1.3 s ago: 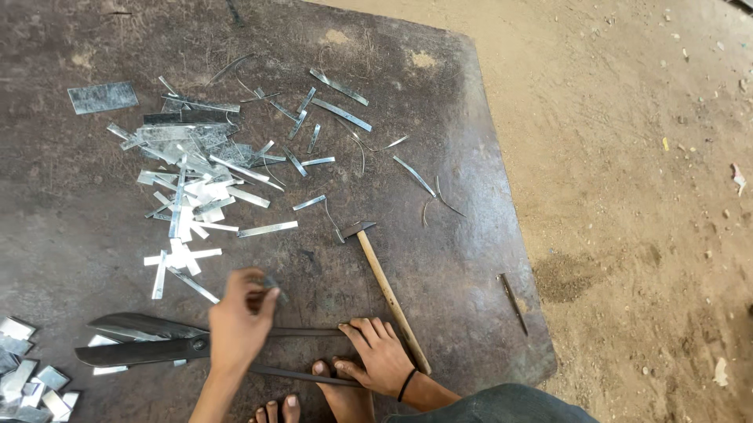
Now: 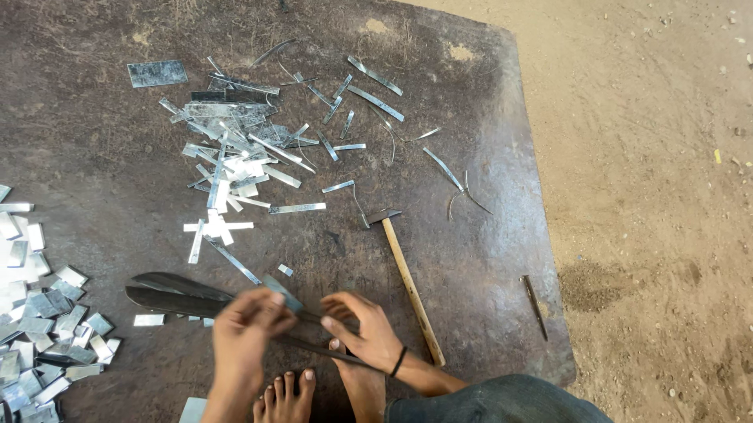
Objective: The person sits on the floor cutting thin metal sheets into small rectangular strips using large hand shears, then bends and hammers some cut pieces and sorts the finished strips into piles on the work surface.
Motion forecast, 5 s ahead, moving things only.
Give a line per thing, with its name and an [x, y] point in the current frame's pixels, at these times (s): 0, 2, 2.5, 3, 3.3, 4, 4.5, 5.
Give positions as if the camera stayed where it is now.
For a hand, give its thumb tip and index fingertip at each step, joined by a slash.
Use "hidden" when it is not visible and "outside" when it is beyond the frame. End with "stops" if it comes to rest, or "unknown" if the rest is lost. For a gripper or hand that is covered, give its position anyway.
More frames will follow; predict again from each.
large metal hand shears: [247, 311] [290, 298] [290, 298] [293, 296] [306, 290] [267, 312] stops
small rectangular metal strip: [280, 293] [220, 276] [223, 275] [226, 275] [239, 280] [275, 296] [307, 311] [268, 322]
left hand: [273, 299]/[275, 292] [210, 269]/[211, 271] unknown
right hand: [324, 324]/[327, 303] [389, 401]/[397, 395] [384, 388]/[394, 389] [380, 385]/[396, 396] [389, 389]/[407, 403] [312, 340]/[291, 282] [317, 327]/[312, 302] [285, 324]/[286, 307]

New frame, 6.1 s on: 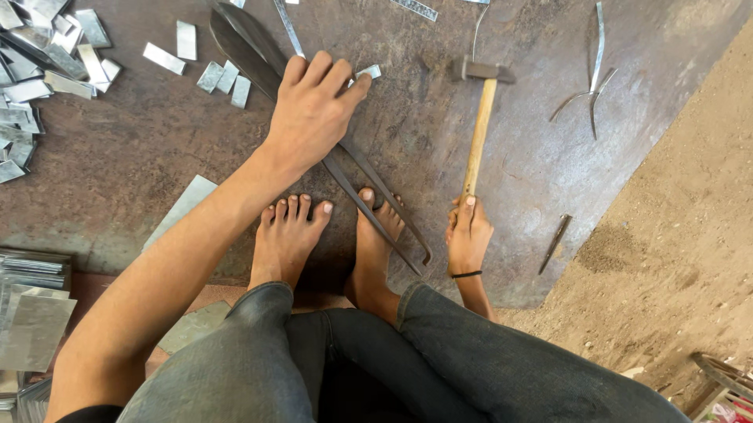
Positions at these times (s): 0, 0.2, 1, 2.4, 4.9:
wooden-handled hammer: [479, 139] [485, 151] [452, 141] [464, 144] [409, 122]
left hand: [349, 98]/[362, 73] [351, 105]/[360, 72] [362, 96]/[360, 66] [394, 146]/[405, 135] unknown
right hand: [470, 199]/[457, 205] [464, 202]/[467, 196] [450, 199]/[448, 195] [409, 146]/[408, 143] [408, 162]/[422, 131]

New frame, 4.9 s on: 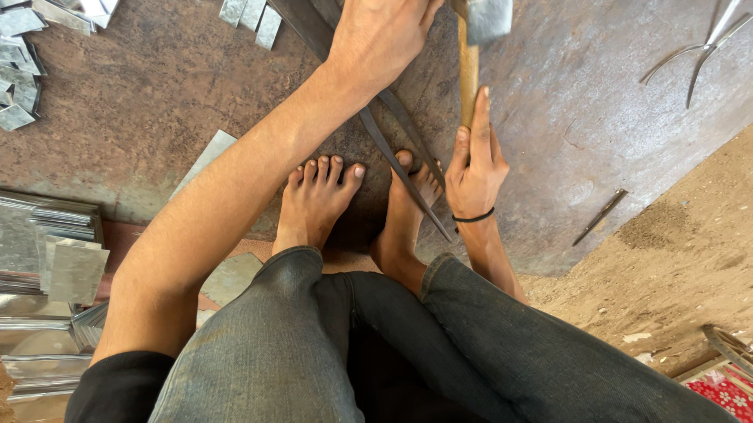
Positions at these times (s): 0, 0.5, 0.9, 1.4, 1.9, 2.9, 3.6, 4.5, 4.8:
large metal hand shears: [341, 73] [341, 73] [341, 73] [341, 73] [341, 73] [353, 47] [363, 80] [376, 52] [377, 59]
wooden-handled hammer: [469, 73] [464, 64] [466, 54] [465, 55] [572, 70] [517, 121] stops
right hand: [462, 125]/[486, 90] [458, 119]/[482, 80] [458, 113]/[482, 76] [454, 111]/[483, 72] [552, 123]/[562, 84] [417, 186]/[450, 164] [428, 193]/[446, 173] [433, 208]/[441, 201] [432, 213]/[438, 216]

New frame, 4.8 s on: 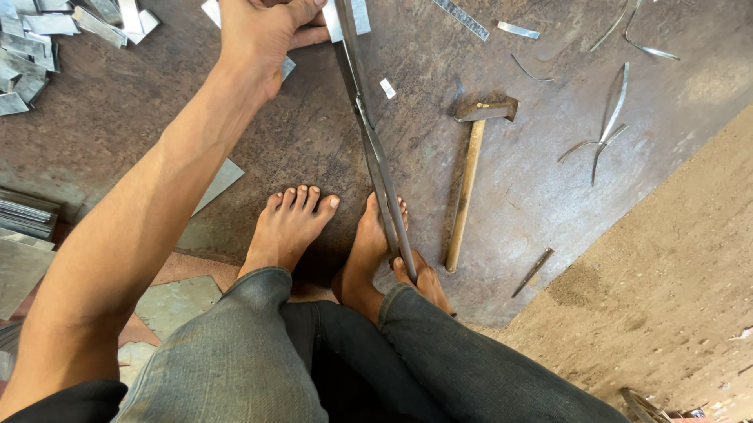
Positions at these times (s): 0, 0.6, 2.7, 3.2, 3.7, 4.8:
rectangular galvanized metal sheet: [346, 18] [345, 29] hidden hidden [338, 42] hidden
left hand: outside [327, 12]/[323, 17] unknown
right hand: [393, 250]/[397, 254] [395, 251]/[395, 262] [398, 261]/[401, 264] [397, 264]/[398, 269] [390, 250]/[395, 259] [386, 226]/[434, 155]

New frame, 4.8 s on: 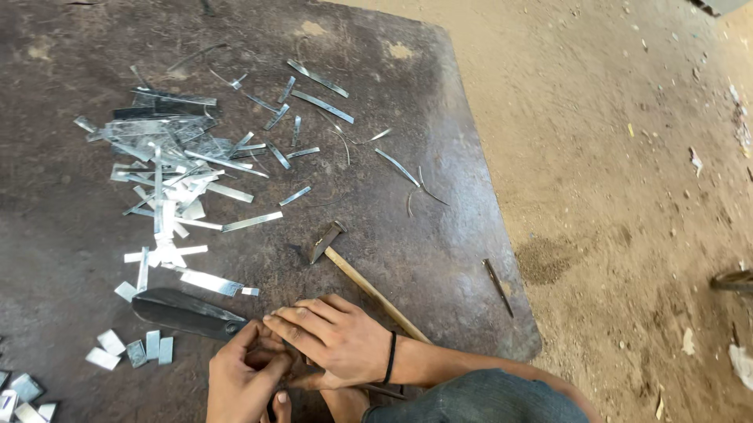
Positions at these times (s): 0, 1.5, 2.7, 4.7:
left hand: [282, 356]/[281, 337] [75, 399]/[26, 412] [225, 333]/[221, 322] [157, 314]/[138, 305]
right hand: [295, 382]/[268, 316] [241, 314]/[236, 300] [240, 364]/[189, 312] [261, 354]/[254, 315]

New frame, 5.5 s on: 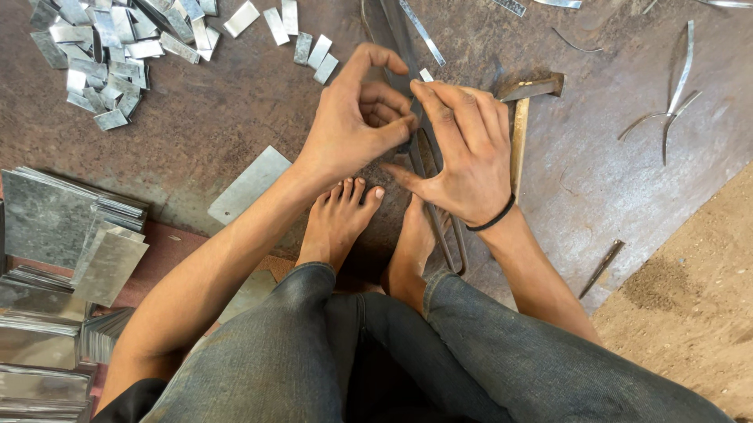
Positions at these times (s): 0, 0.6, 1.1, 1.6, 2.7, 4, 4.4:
large metal hand shears: [415, 115] [415, 115] [415, 115] [406, 103] [458, 147] [390, 119] [390, 119]
small cut metal piece: hidden [429, 121] [349, 71] hidden hidden hidden hidden
pile of cut metal rectangles: [112, 47] [112, 47] [112, 47] [112, 47] outside outside outside
left hand: [412, 126]/[401, 74] [408, 129]/[419, 112] [337, 77]/[335, 72] [312, 75]/[317, 36] outside outside [82, 35]/outside
right hand: [385, 168]/[418, 84] [440, 116]/[450, 99] [392, 133]/[408, 94] [400, 139]/[406, 105] [460, 182]/[502, 148] outside [163, 13]/outside

